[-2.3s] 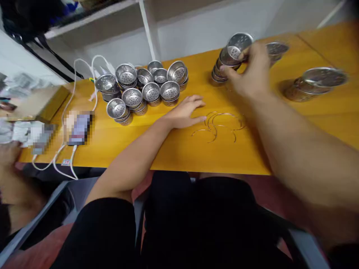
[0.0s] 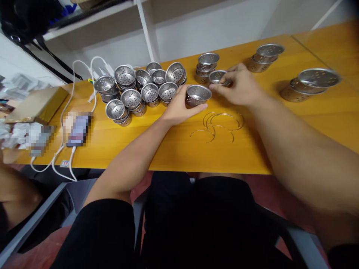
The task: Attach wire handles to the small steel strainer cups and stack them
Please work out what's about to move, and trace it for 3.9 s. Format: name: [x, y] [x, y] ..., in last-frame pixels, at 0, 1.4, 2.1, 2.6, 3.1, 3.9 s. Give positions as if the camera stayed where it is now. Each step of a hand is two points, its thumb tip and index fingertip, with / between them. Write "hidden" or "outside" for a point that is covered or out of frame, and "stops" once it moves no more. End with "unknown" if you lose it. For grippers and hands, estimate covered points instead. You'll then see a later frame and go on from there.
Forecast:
perforated steel strainer cup: [218, 79] [210, 89] stops
curved wire handle: hidden [206, 121] [217, 89] [213, 78] [205, 85] [202, 91]
left hand: [203, 106]/[197, 87] [202, 100]/[192, 77] [202, 108]/[194, 82] [203, 97]/[196, 74] [205, 107]/[195, 80] [203, 103]/[199, 89]
right hand: [209, 87]/[218, 88] [211, 123]/[215, 120] [215, 95]/[216, 95] [204, 82]/[208, 81] [198, 88]/[200, 91] [201, 98]/[204, 96]

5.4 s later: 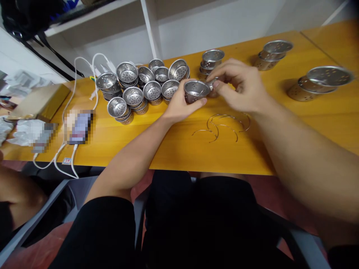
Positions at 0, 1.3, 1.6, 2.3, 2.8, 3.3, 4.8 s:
perforated steel strainer cup: [196, 91] [194, 88] [179, 72] [155, 70] [159, 72] [159, 71] [159, 69]
perforated steel strainer cup: [213, 89] [213, 89] [213, 89] [213, 89] [213, 89] [213, 89] [198, 94]
left hand: [208, 98]/[200, 78] [205, 95]/[194, 70] [192, 79]/[174, 55] [166, 78]/[159, 76] [163, 74]/[156, 67] [166, 66]/[162, 72] [199, 103]/[193, 75]
right hand: [205, 85]/[206, 88] [210, 90]/[197, 83] [213, 81]/[205, 74] [204, 84]/[203, 83] [202, 86]/[203, 89] [203, 84]/[204, 89] [216, 107]/[212, 100]

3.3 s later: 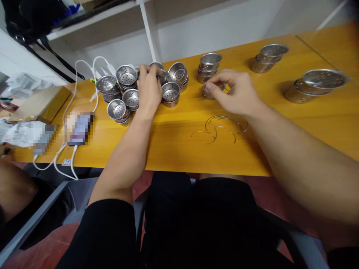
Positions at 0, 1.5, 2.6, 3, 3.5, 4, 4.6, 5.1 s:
perforated steel strainer cup: [210, 90] [196, 96] [196, 97] [195, 96] [194, 95] [195, 95] [196, 97] [200, 98]
curved wire handle: hidden [219, 118] [214, 118] [215, 93] [215, 83] [207, 81] [205, 88] [204, 91]
left hand: [165, 69]/[161, 74] [198, 105]/[191, 78] [200, 106]/[194, 81] [204, 105]/[196, 86] [206, 104]/[197, 81] [206, 104]/[196, 84] [210, 107]/[198, 85] [212, 105]/[200, 91]
right hand: [202, 87]/[202, 91] [214, 109]/[211, 101] [216, 119]/[223, 118] [219, 100]/[216, 96] [210, 88]/[210, 86] [204, 85]/[205, 87] [198, 90]/[199, 92] [196, 92]/[201, 92]

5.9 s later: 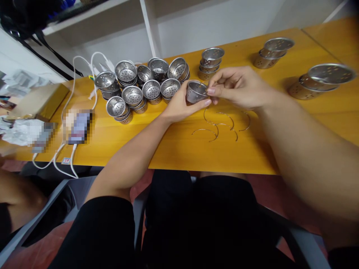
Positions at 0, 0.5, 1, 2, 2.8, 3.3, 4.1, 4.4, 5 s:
perforated steel strainer cup: [197, 92] [197, 92] [195, 90] [196, 85] [158, 75] [154, 80] [150, 86] stops
perforated steel strainer cup: [213, 55] [213, 55] [213, 55] [213, 55] [213, 55] [213, 55] [213, 55] [213, 55] [218, 64]
curved wire handle: [203, 90] [203, 92] [206, 85] [206, 79] hidden hidden hidden hidden hidden
left hand: [208, 105]/[200, 85] [208, 104]/[200, 83] [210, 97]/[199, 81] [206, 96]/[194, 65] [167, 79]/[156, 53] [163, 85]/[157, 71] [203, 107]/[212, 102] [202, 110]/[207, 106] [201, 108]/[205, 104]
right hand: [207, 96]/[208, 91] [207, 97]/[205, 95] [204, 89]/[207, 88] [209, 82]/[207, 80] [213, 75]/[212, 79] [209, 76]/[209, 79] [212, 89]/[217, 61] [207, 90]/[213, 59] [210, 85]/[216, 78]

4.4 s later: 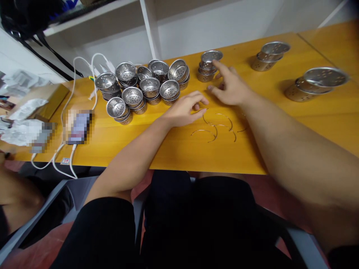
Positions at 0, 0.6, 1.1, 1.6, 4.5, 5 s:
perforated steel strainer cup: [211, 58] [217, 67] [227, 68] [227, 68] [204, 100] [200, 103]
short stack of steel strainer cups: [206, 71] [207, 75] [219, 80] [218, 82] [222, 76] [219, 77]
left hand: [201, 111]/[206, 107] [200, 109]/[205, 105] [199, 109]/[203, 105] [199, 108]/[203, 105] [198, 111]/[203, 104] [200, 111]/[202, 95]
right hand: [206, 91]/[212, 61] [209, 87]/[215, 80] [216, 79]/[229, 74] [215, 84]/[229, 76] [213, 88]/[221, 73] [240, 66]/[236, 65]

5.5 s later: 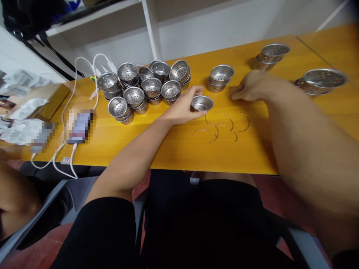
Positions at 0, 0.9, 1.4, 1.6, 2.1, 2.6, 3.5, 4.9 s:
perforated steel strainer cup: [201, 105] [201, 98] [201, 97] [199, 97] [197, 89] [194, 93] stops
curved wire handle: [231, 91] [231, 89] [236, 78] [235, 73] [231, 57] [213, 75] [206, 84] [199, 95]
left hand: [202, 113]/[205, 90] [204, 108]/[204, 77] [207, 108]/[203, 82] [208, 112]/[203, 88] [204, 98]/[197, 76] [206, 104]/[197, 79] [212, 102]/[199, 82] [208, 102]/[200, 86]
right hand: [228, 98]/[237, 94] [229, 96]/[238, 93] [240, 84]/[236, 73] unknown

